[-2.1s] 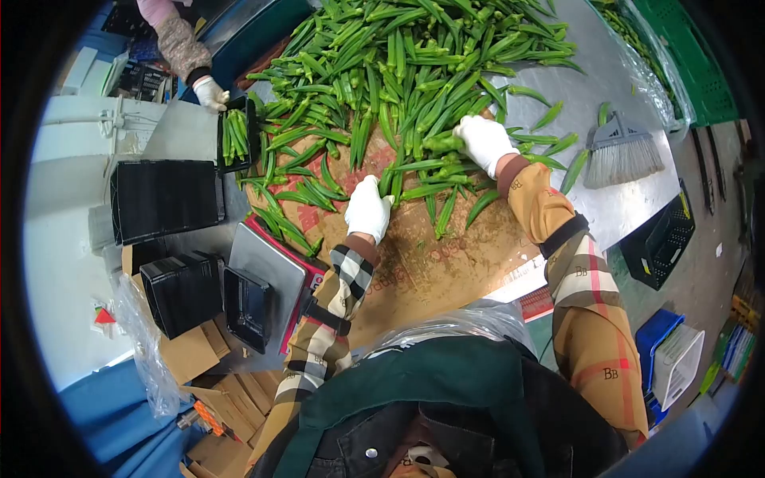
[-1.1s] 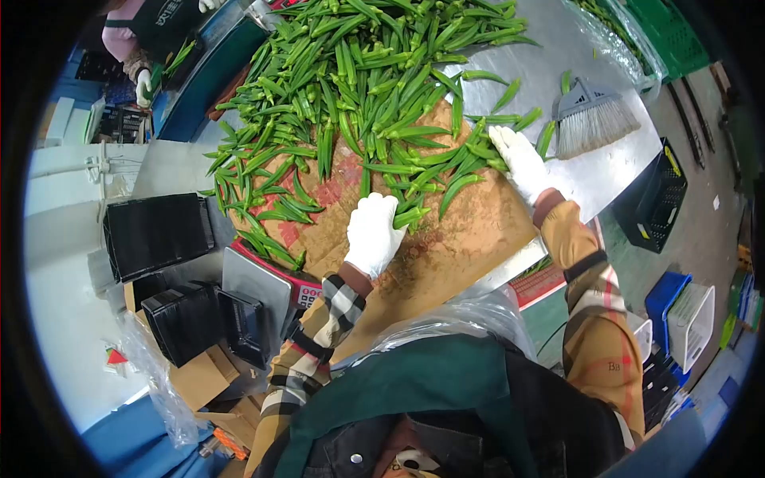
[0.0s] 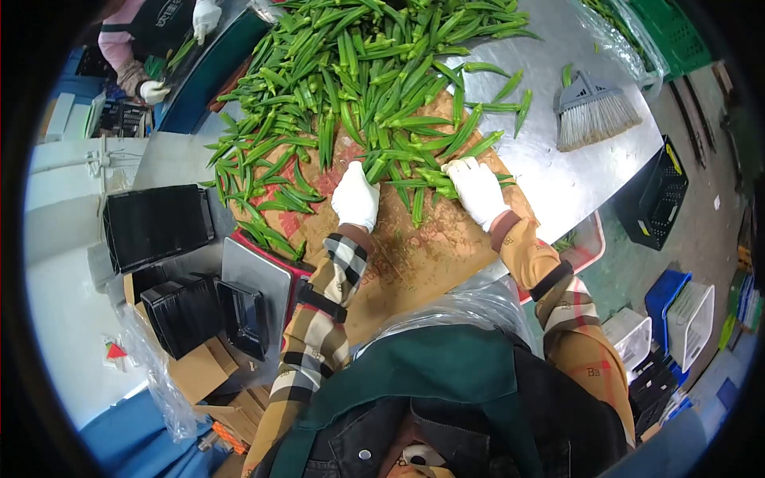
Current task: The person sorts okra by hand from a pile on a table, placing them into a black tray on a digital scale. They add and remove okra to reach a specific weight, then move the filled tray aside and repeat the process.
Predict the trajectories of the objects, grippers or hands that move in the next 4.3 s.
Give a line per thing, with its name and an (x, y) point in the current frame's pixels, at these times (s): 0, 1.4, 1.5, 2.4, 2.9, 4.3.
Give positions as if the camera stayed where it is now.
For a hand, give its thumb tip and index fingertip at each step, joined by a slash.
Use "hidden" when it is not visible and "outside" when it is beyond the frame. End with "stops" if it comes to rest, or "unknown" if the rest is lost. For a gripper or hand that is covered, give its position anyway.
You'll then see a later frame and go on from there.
black plastic tray: (243, 318) (243, 318) (243, 318) (240, 321) (240, 307) (221, 215)
bunch of okra: (373, 171) (229, 329) (231, 335) (240, 323) (239, 308) (220, 217)
small handful of okra: hidden hidden hidden (283, 300) (254, 290) (267, 211)
left hand: (376, 185)/(360, 174) (194, 330)/(206, 315) (197, 328)/(215, 313) (239, 354)/(232, 345) (248, 337)/(224, 328) (209, 258)/(216, 252)
right hand: (456, 179)/(447, 168) (214, 329)/(215, 321) (209, 334)/(211, 330) (281, 301)/(272, 286) (262, 300)/(250, 286) (261, 222)/(254, 205)

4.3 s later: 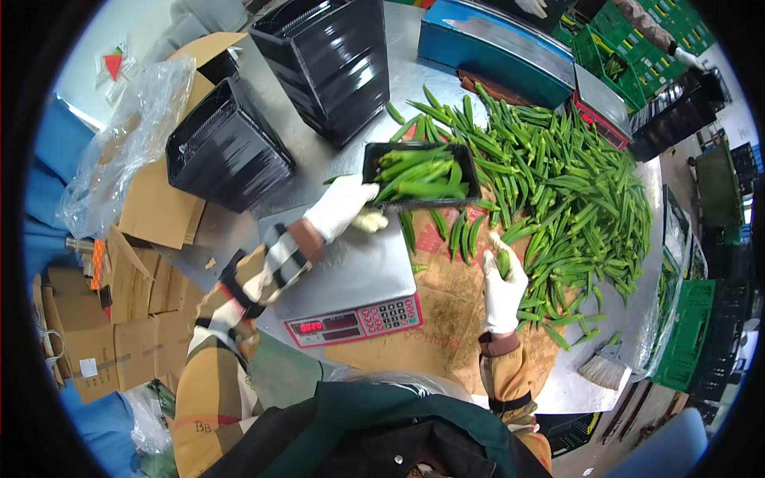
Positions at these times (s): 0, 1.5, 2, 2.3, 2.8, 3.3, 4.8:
black plastic tray: (421, 174) (442, 127) stops
bunch of okra: (421, 174) (443, 125) stops
small handful of okra: (503, 261) (485, 351) (568, 314) (585, 288) (574, 314) (559, 342) (554, 409)
left hand: (376, 187)/(383, 191) (324, 274)/(322, 264) (534, 286)/(538, 271) (584, 248)/(570, 236) (576, 267)/(564, 252) (466, 309)/(464, 288) (473, 303)/(472, 290)
right hand: (485, 256)/(493, 237) (476, 353)/(477, 344) (562, 312)/(567, 305) (581, 286)/(580, 282) (574, 269)/(572, 264) (553, 342)/(562, 330) (546, 409)/(550, 403)

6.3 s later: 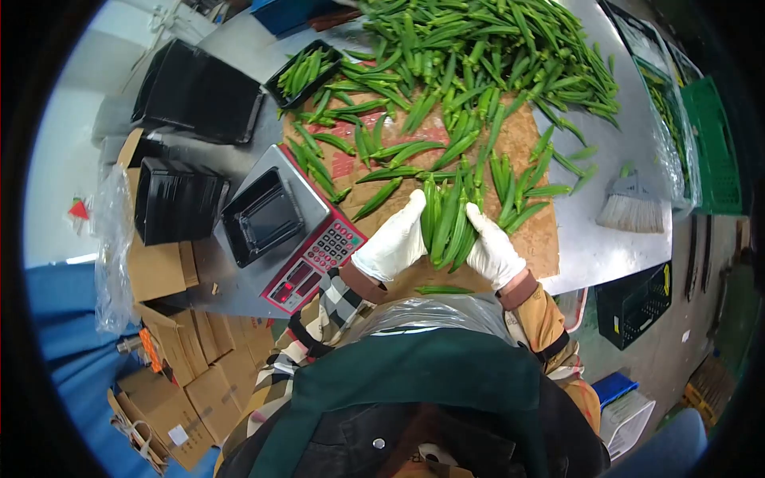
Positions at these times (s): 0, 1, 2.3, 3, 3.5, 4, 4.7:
black plastic tray: (262, 217) (262, 217) (264, 210) (287, 65) stops
bunch of okra: (448, 222) (244, 232) (257, 212) (283, 66) (289, 62) stops
small handful of okra: hidden hidden hidden hidden hidden (510, 204) (502, 168)
left hand: (420, 194)/(447, 192) (233, 168)/(233, 150) (229, 234)/(236, 232) (253, 104)/(250, 109) (150, 208)/(151, 205) (254, 251)/(253, 242) (452, 184)/(451, 168)
right hand: (471, 207)/(452, 202) (346, 205)/(335, 209) (283, 212)/(269, 174) (404, 213)/(405, 191) (483, 249)/(483, 236) (511, 213)/(518, 206) (498, 180)/(513, 172)

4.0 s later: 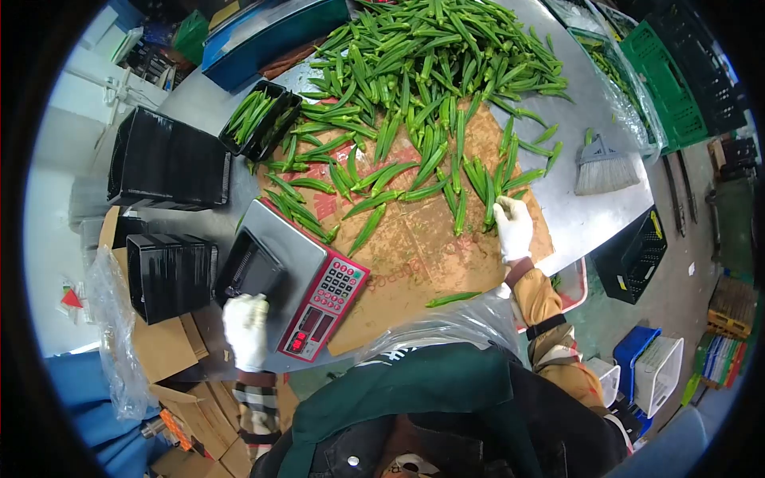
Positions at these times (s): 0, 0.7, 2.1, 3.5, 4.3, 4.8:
bunch of okra: hidden hidden hidden (425, 232) (249, 286) (249, 286)
small handful of okra: (493, 201) (476, 170) (548, 175) hidden hidden hidden
left hand: (261, 307)/(258, 299) (434, 198)/(429, 183) (499, 178)/(495, 165) (428, 236)/(408, 206) (170, 297)/(191, 283) (207, 327)/(218, 320)
right hand: (496, 208)/(500, 201) (475, 182)/(488, 171) (552, 179)/(553, 166) (434, 232)/(423, 219) (372, 248)/(363, 249) (432, 248)/(427, 251)

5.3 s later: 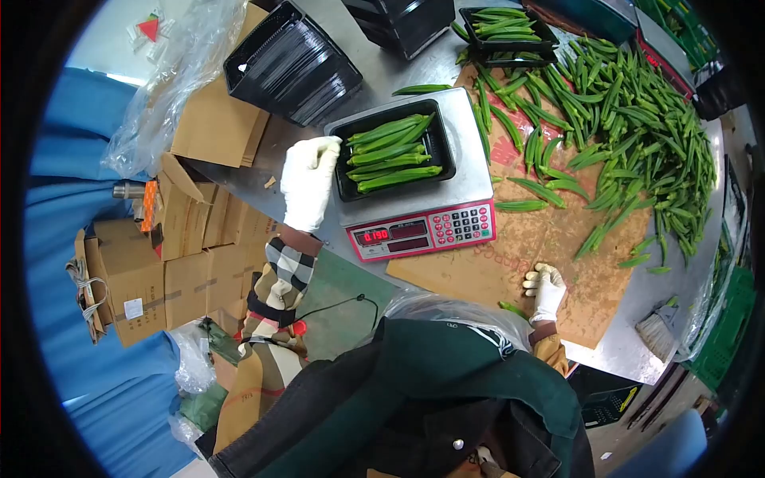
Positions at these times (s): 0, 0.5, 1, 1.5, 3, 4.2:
black plastic tray: (392, 149) (392, 149) (393, 147) (497, 88) (522, 39) (522, 39)
bunch of okra: (391, 153) (391, 153) (393, 150) (496, 88) (522, 38) (522, 38)
okra pod: hidden (327, 107) (339, 165) (452, 71) outside (416, 99)
left hand: (335, 149)/(335, 142) (332, 130)/(322, 129) (355, 176)/(355, 181) (457, 89)/(459, 97) outside (454, 121)/(453, 112)

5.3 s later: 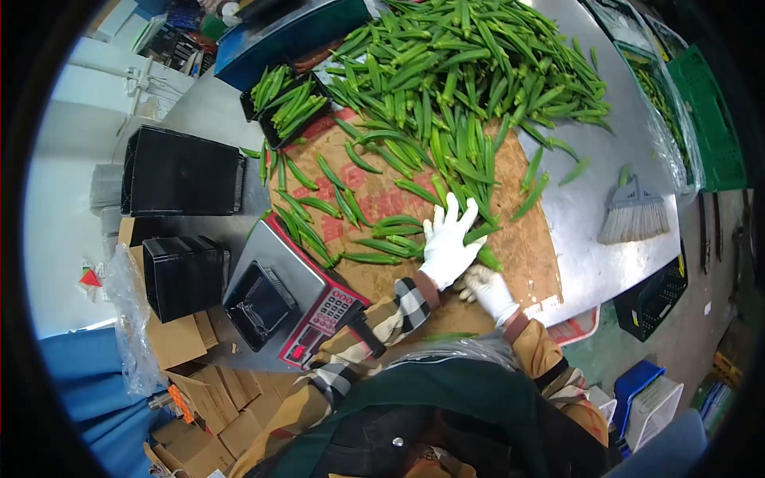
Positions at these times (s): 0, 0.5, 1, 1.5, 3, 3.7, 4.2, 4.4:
bunch of okra: hidden hidden hidden (458, 271) (454, 262) (331, 303) (254, 314) (254, 314)
small handful of okra: hidden hidden (508, 210) (505, 265) hidden hidden hidden hidden
left hand: (481, 241)/(473, 200) (368, 232)/(369, 224) (389, 240)/(391, 233) (442, 280)/(441, 258) (462, 282)/(464, 267) (279, 307)/(316, 291) (198, 310)/(224, 295) (182, 335)/(198, 317)
right hand: (465, 277)/(459, 274) (505, 238)/(510, 225) (507, 226)/(513, 206) (505, 278)/(512, 256) (486, 301)/(484, 288) (316, 333)/(318, 300) (298, 318)/(296, 308) (417, 289)/(415, 281)

